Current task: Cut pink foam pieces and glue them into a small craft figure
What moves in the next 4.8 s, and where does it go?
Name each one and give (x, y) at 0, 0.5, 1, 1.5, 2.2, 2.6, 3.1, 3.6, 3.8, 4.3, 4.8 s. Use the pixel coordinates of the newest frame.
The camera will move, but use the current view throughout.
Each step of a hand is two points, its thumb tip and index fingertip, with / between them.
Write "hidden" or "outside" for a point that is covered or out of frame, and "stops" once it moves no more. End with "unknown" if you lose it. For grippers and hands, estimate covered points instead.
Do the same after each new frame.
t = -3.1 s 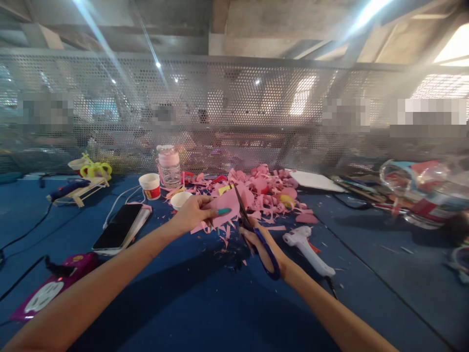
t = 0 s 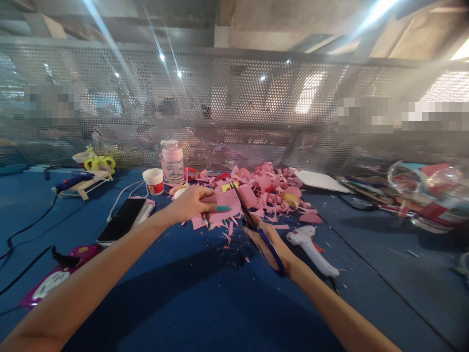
blue-handled scissors: (255, 228) (256, 228) (254, 227) (264, 221) (268, 219) (257, 223) (251, 212) (245, 222) (250, 225) (251, 232) (251, 232)
pink foam sheet: (224, 205) (222, 205) (220, 205) (226, 225) (230, 210) (218, 190) (203, 171) (216, 185) (218, 188) (225, 197) (225, 199)
left hand: (224, 210)/(215, 208) (221, 209)/(211, 209) (216, 207)/(214, 204) (220, 224)/(222, 213) (240, 222)/(233, 226) (227, 197)/(225, 218) (213, 177)/(214, 199) (231, 195)/(226, 208) (231, 196)/(227, 214) (237, 205)/(232, 222) (235, 207)/(231, 221)
right hand: (243, 226)/(245, 231) (243, 227)/(245, 232) (245, 223)/(250, 234) (242, 227)/(248, 222) (245, 222)/(254, 218) (240, 215)/(238, 220) (239, 200)/(231, 218) (233, 214)/(234, 225) (235, 216)/(236, 223) (240, 223)/(239, 230) (240, 222)/(231, 223)

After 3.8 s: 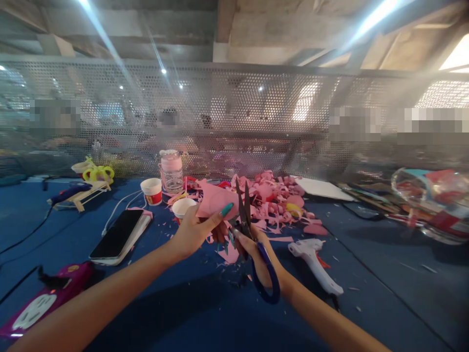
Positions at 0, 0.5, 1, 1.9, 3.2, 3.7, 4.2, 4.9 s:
pink foam sheet: (216, 200) (223, 210) stops
left hand: (230, 210)/(226, 229) (236, 220)/(231, 238) (234, 221)/(231, 236) (236, 222)/(230, 242) (237, 221)/(230, 245) (234, 221)/(222, 241) (235, 221)/(217, 239) (233, 220)/(218, 235)
right hand: (235, 230)/(235, 238) (240, 238)/(239, 245) (240, 237)/(230, 237) (239, 238)/(232, 239) (239, 238)/(237, 245) (236, 239)/(244, 246) stops

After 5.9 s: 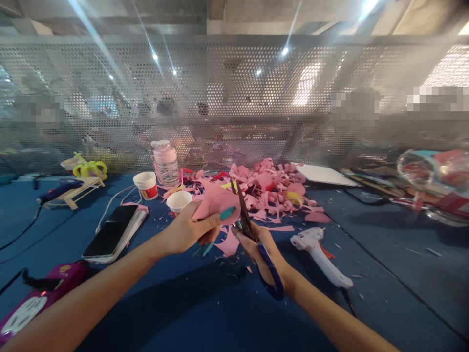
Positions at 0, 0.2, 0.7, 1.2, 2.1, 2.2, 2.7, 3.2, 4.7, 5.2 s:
left hand: (228, 215)/(206, 221) (229, 216)/(205, 218) (227, 215)/(207, 224) (226, 214)/(207, 230) (228, 215)/(205, 234) (228, 215)/(205, 234) (227, 219)/(204, 232) (226, 222)/(202, 234) (223, 223)/(199, 240) (223, 223)/(198, 241)

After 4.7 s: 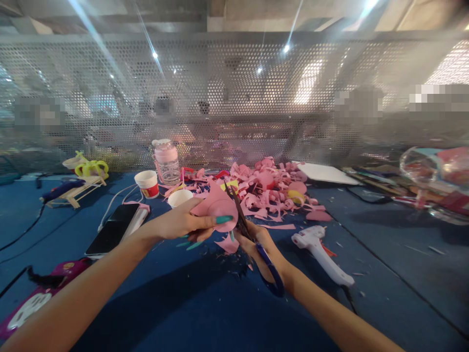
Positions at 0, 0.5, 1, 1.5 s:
right hand: (231, 233)/(235, 240) (229, 232)/(235, 240) (229, 235)/(228, 234) (231, 235)/(232, 240)

